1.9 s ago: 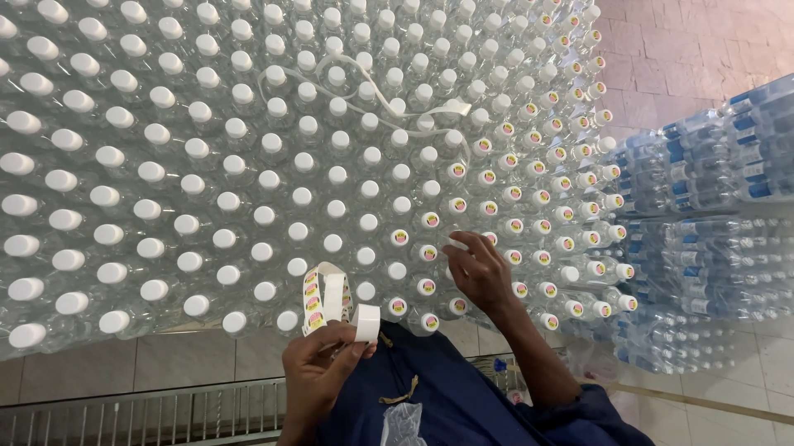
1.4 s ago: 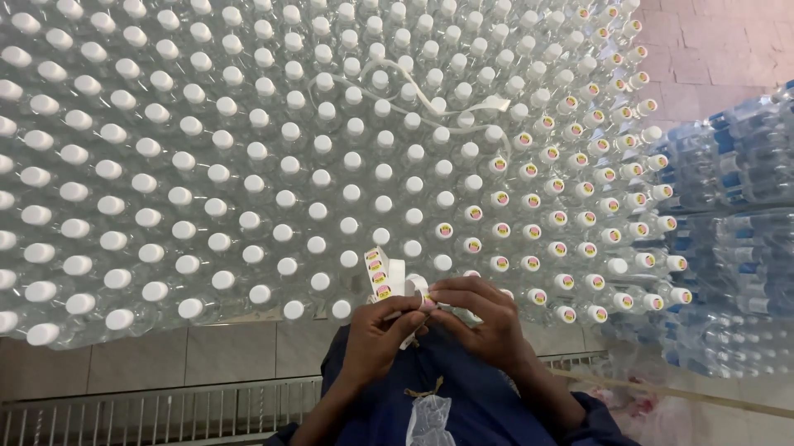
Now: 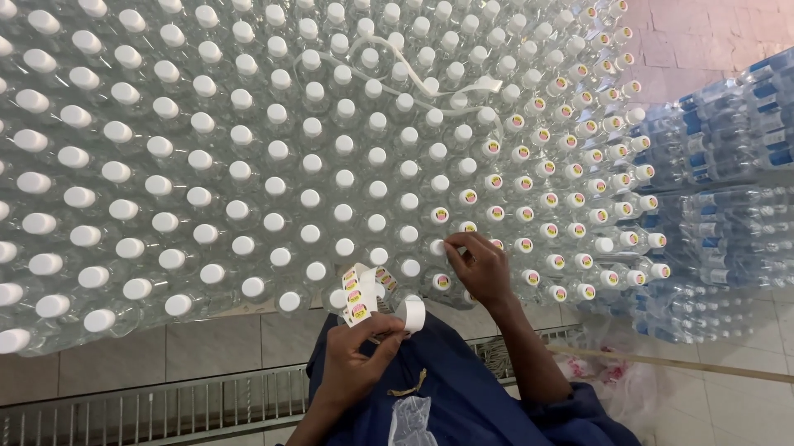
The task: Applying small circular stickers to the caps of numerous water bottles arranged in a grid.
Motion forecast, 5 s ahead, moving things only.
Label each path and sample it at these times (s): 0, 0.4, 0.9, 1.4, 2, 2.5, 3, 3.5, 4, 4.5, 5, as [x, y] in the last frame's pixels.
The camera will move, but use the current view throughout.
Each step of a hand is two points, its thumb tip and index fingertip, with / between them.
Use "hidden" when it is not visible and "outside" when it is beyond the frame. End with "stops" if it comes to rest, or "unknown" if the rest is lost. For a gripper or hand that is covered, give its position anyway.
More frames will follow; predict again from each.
strip of round stickers: [365, 297] [360, 295] [349, 293] [366, 288] [388, 309] [380, 380] [292, 404] [294, 384] [310, 371] [338, 332] [332, 333]
round pink and yellow sticker: hidden hidden hidden hidden [443, 319] [417, 234] [411, 237] stops
left hand: [402, 335]/[402, 328] [396, 333]/[397, 325] [382, 332]/[383, 325] [404, 315]/[400, 307] [441, 332]/[444, 328] [424, 415]/[423, 409] outside [331, 427]/[330, 423] [342, 399]/[343, 388] [372, 343]/[377, 328] [375, 346]/[379, 340]
right hand: [446, 246]/[447, 245] [442, 258]/[439, 248] [446, 255]/[449, 253] [401, 319]/[401, 306] [452, 320]/[443, 315] [418, 234]/[418, 232] [414, 235]/[415, 235] [410, 245]/[407, 235] [419, 239]/[421, 237] [377, 344]/[375, 330] [388, 339]/[378, 331]

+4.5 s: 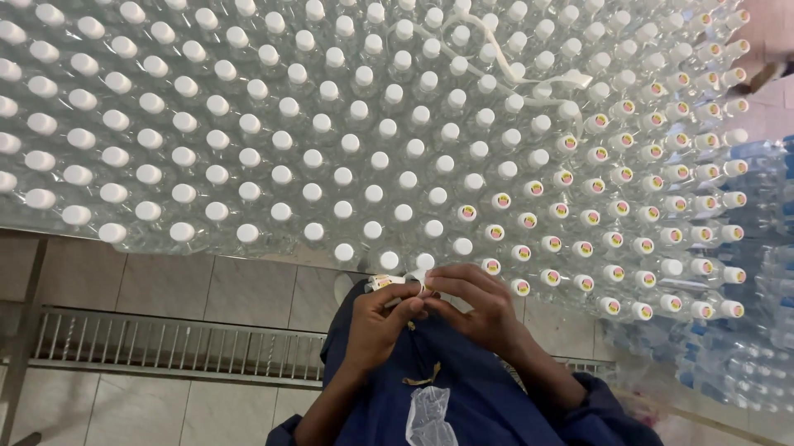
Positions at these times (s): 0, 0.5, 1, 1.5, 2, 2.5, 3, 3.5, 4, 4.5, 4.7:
strip of round stickers: [390, 282] [383, 282] [375, 298] [374, 305] [378, 303] [376, 290] [374, 283] [364, 285] [366, 281] stops
round pink and yellow sticker: hidden [428, 297] [439, 225] [432, 229] stops
round pink and yellow sticker: hidden hidden hidden hidden hidden hidden [407, 291] [473, 235] [467, 242] [458, 247] [458, 246]
left hand: [419, 300]/[424, 290] [423, 303]/[427, 298] [414, 331]/[419, 324] [413, 343]/[420, 338] [413, 341]/[422, 336] [399, 298]/[401, 297] [406, 297]/[410, 293] [405, 306]/[409, 303] stops
right hand: [426, 299]/[427, 285] [436, 299]/[427, 290] [442, 226]/[443, 226] [436, 230]/[436, 228] [441, 238]/[432, 232] [443, 257]/[442, 250] [406, 297]/[405, 286] [473, 244]/[470, 242] [470, 245]/[470, 242] [460, 259]/[458, 247] [467, 255]/[459, 251]

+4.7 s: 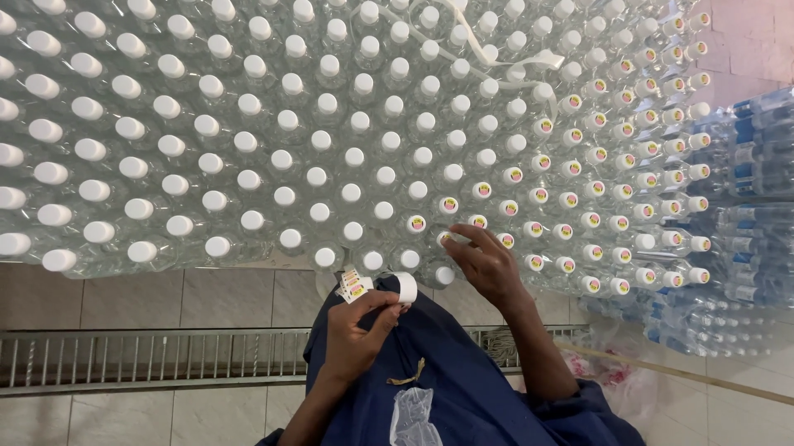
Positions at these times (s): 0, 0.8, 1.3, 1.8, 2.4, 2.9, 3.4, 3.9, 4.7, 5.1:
strip of round stickers: [357, 286] [376, 286] [372, 287] [358, 295] [375, 291] [365, 289] [354, 294] [360, 292] [365, 287] [365, 286]
round pink and yellow sticker: hidden hidden [410, 303] [407, 304] [415, 305] [411, 301] [471, 267] [452, 272] [441, 275] [446, 277]
left hand: [398, 307]/[401, 300] [407, 300]/[408, 294] [410, 304]/[408, 300] [406, 308]/[407, 309] [413, 311]/[417, 310] [410, 306]/[410, 309] [388, 332]/[378, 338] [390, 330]/[382, 338] [393, 322]/[386, 332] [393, 321]/[386, 330]
right hand: [454, 248]/[446, 245] [413, 303]/[412, 295] [414, 311]/[412, 298] [414, 313]/[410, 304] [422, 312]/[417, 305] [417, 309]/[413, 304] [472, 271]/[472, 267] [452, 274]/[453, 271] [439, 289]/[442, 277] [441, 284]/[448, 282]

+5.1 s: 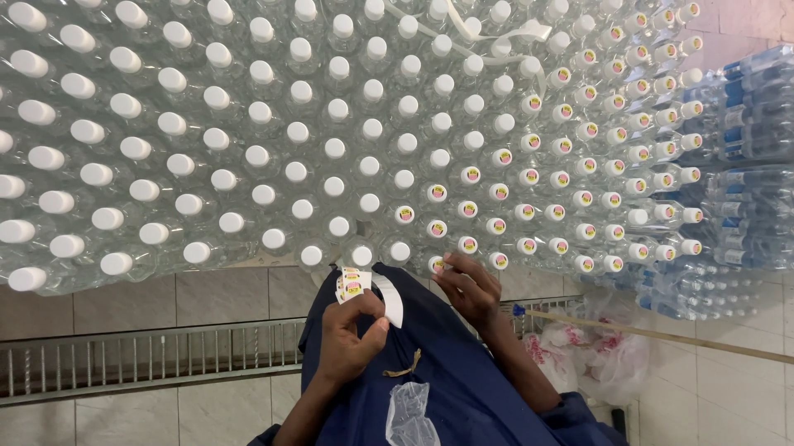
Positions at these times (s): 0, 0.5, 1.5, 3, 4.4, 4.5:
strip of round stickers: [355, 286] [373, 291] [317, 308] [390, 337] [324, 311] [320, 306]
left hand: [386, 320]/[379, 329] [409, 337]/[401, 341] [341, 313]/[320, 269] [352, 336]/[383, 316] [366, 334]/[372, 331] [360, 334]/[368, 331]
right hand: [434, 275]/[441, 272] [417, 324]/[419, 291] [335, 307]/[333, 297] [422, 390]/[420, 388] [413, 259]/[414, 254] [409, 256]/[411, 249]

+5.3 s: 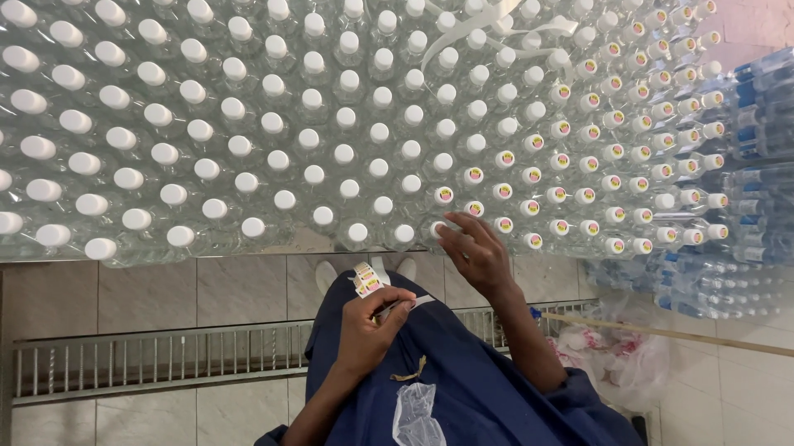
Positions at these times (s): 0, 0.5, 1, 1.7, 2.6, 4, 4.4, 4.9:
strip of round stickers: [368, 280] [372, 278] [388, 280] [370, 277] [363, 272] [365, 266] [369, 261] [371, 258]
round pink and yellow sticker: hidden hidden [424, 288] [451, 156] [441, 162] stops
left hand: [408, 303]/[414, 300] [410, 284]/[406, 289] [424, 291]/[423, 283] [410, 292]/[414, 286] [403, 288]/[406, 281] [403, 282]/[406, 273] [403, 274]/[404, 264] [405, 271]/[407, 262]
right hand: [441, 241]/[440, 229] [444, 263]/[447, 256] [429, 290]/[427, 280] [456, 156]/[455, 156] [444, 170]/[442, 163] [520, 142]/[516, 141] [523, 120]/[521, 121] [514, 126]/[513, 126]

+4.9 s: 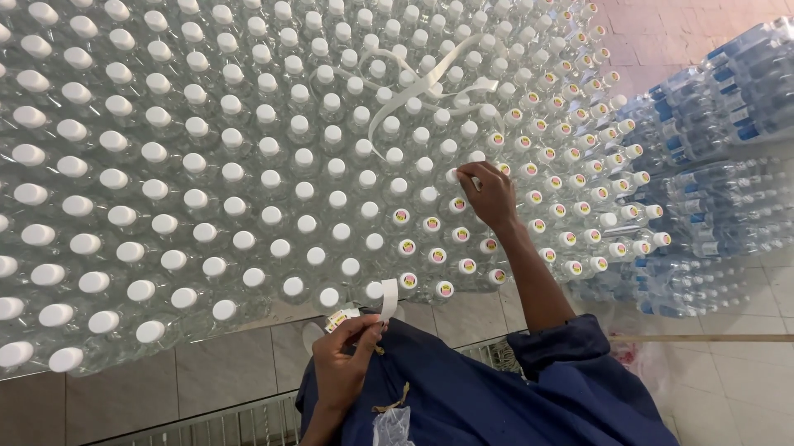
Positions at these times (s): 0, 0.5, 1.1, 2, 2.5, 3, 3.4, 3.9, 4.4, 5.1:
strip of round stickers: [342, 320] [333, 320] [331, 315] [382, 294] [369, 297] [356, 294] [356, 292] [376, 268] [381, 268] [368, 276]
round pink and yellow sticker: hidden hidden hidden hidden hidden hidden hidden hidden [420, 268] [486, 150]
left hand: [377, 328]/[378, 318] [365, 329]/[367, 319] [363, 317]/[363, 313] [427, 299]/[423, 292] [407, 305]/[405, 300] [393, 301]/[392, 294] [392, 299]/[390, 292] [405, 276]/[405, 275] [415, 275]/[420, 271] [404, 286]/[406, 278]
right hand: [459, 174]/[459, 174] [463, 183]/[456, 182] [355, 322]/[353, 312] [437, 188]/[437, 188] [434, 188]/[434, 186] [431, 199]/[428, 194] [439, 203]/[435, 201] [411, 280]/[413, 267] [426, 270]/[422, 263] [488, 150]/[487, 149]

